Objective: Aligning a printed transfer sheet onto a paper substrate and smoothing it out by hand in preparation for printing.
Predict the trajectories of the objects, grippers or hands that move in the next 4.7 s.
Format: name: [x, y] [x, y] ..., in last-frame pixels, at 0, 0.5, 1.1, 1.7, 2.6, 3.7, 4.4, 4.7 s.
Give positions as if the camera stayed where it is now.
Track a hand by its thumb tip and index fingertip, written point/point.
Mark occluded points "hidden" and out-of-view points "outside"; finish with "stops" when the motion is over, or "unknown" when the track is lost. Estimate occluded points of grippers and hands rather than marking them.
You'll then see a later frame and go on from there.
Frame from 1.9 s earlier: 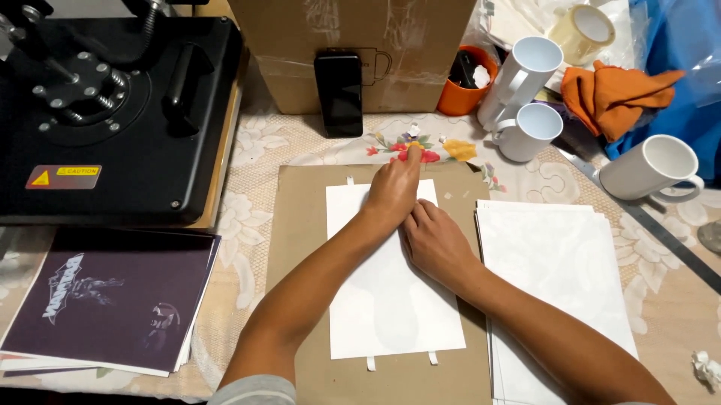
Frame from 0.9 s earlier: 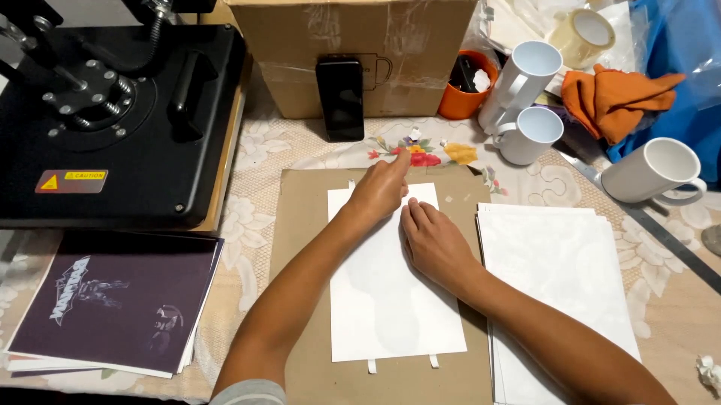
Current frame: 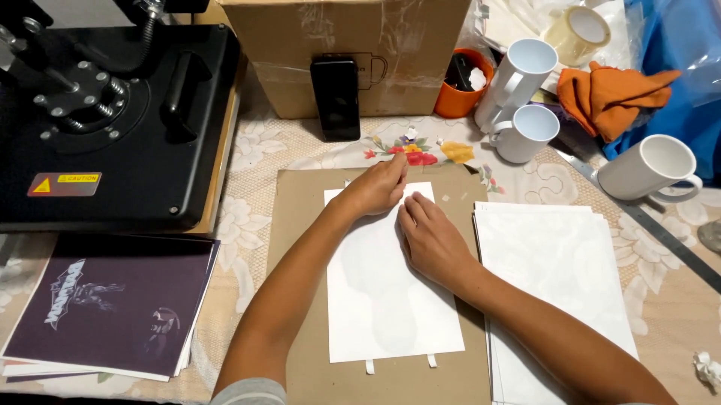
left hand: [402, 185]/[401, 178] [401, 185]/[400, 177] [396, 180]/[393, 172] [401, 183]/[397, 176] [398, 180]/[396, 172] [409, 139]/[412, 131] [352, 169]/[345, 151] [343, 196]/[339, 182]

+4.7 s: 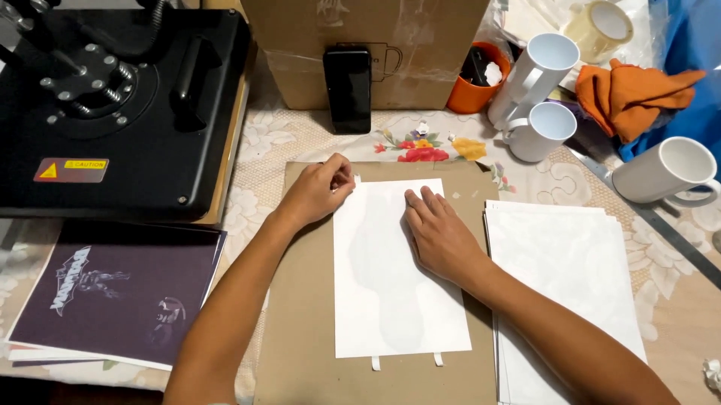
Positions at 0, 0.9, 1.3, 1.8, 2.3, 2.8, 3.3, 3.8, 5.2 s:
left hand: [352, 189]/[348, 176] [350, 189]/[359, 179] [351, 188]/[365, 175] [351, 189]/[363, 181] [350, 192]/[355, 188] [350, 190]/[349, 186] [353, 188]/[370, 169] [350, 189]/[358, 180] [359, 186]/[365, 173]
right hand: [416, 230]/[408, 213] [381, 218]/[364, 207] [376, 221]/[356, 212] stops

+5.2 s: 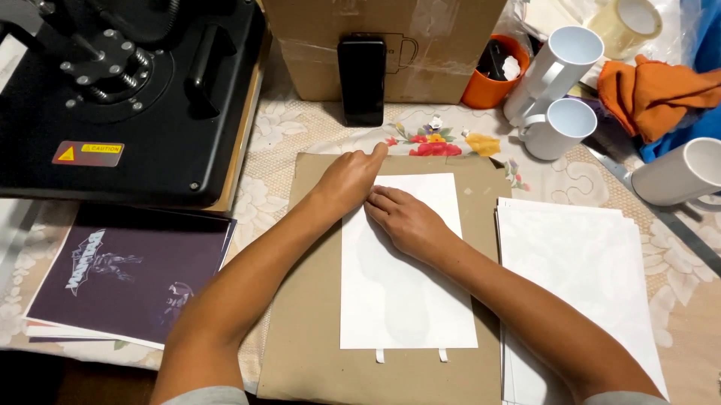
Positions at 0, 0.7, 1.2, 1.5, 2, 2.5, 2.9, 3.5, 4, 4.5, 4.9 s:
left hand: [370, 179]/[376, 166] [363, 175]/[366, 167] [367, 179]/[374, 167] [368, 177]/[372, 165] [360, 174]/[360, 167] [363, 184]/[371, 175] [363, 180]/[364, 176] [362, 174]/[365, 168] [362, 168]/[364, 165] [368, 139]/[365, 134] [433, 112]/[429, 107]

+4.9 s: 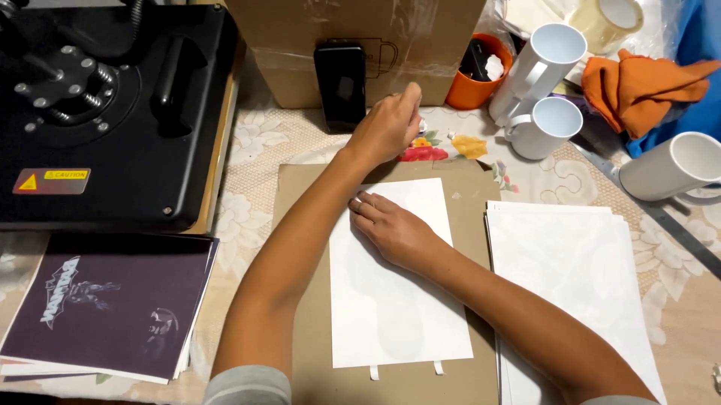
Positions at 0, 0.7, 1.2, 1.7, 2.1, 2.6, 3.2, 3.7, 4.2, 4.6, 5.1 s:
white transfer sheet with faint figure print: [395, 271] [395, 271] [395, 271] [395, 271] [396, 268] [397, 269] [403, 237] [341, 146] [405, 216] [401, 288] [400, 295]
small white tape strip: [374, 372] [374, 372] [374, 372] [374, 372] [374, 372] [372, 371] [410, 371] [497, 115] [446, 160] [419, 184] [415, 198]
left hand: [415, 119]/[411, 113] [413, 142]/[414, 130] [403, 126]/[401, 115] [387, 124]/[392, 119] [363, 228]/[358, 183] [364, 236]/[359, 189] [363, 186]/[371, 171] [256, 227]/[248, 191] [301, 273]/[296, 232] [343, 257]/[342, 227] [328, 240]/[315, 232]
right hand: [371, 223]/[354, 217] [369, 222]/[355, 218] [369, 221]/[355, 215] [384, 224]/[357, 209] [472, 225]/[469, 198] [460, 246]/[462, 219] [445, 235]/[436, 206] [624, 150]/[548, 142] [459, 223]/[452, 202] [434, 269]/[429, 241] [400, 259]/[388, 233]

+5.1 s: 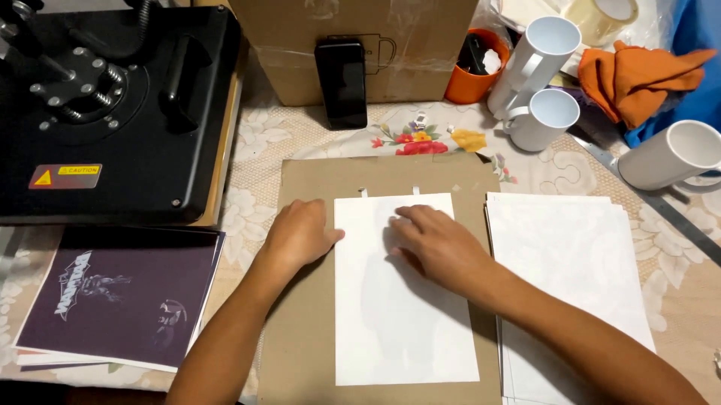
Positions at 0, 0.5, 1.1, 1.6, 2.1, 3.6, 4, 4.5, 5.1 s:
left hand: [332, 232]/[319, 225] [356, 203]/[356, 201] [353, 197]/[380, 185] [352, 200]/[362, 203] [359, 201]/[355, 205] [364, 200]/[374, 191] [359, 203]/[369, 195] [358, 198]/[359, 192] [361, 198]/[366, 191]
right hand: [402, 249]/[390, 224] [369, 252]/[366, 227] stops

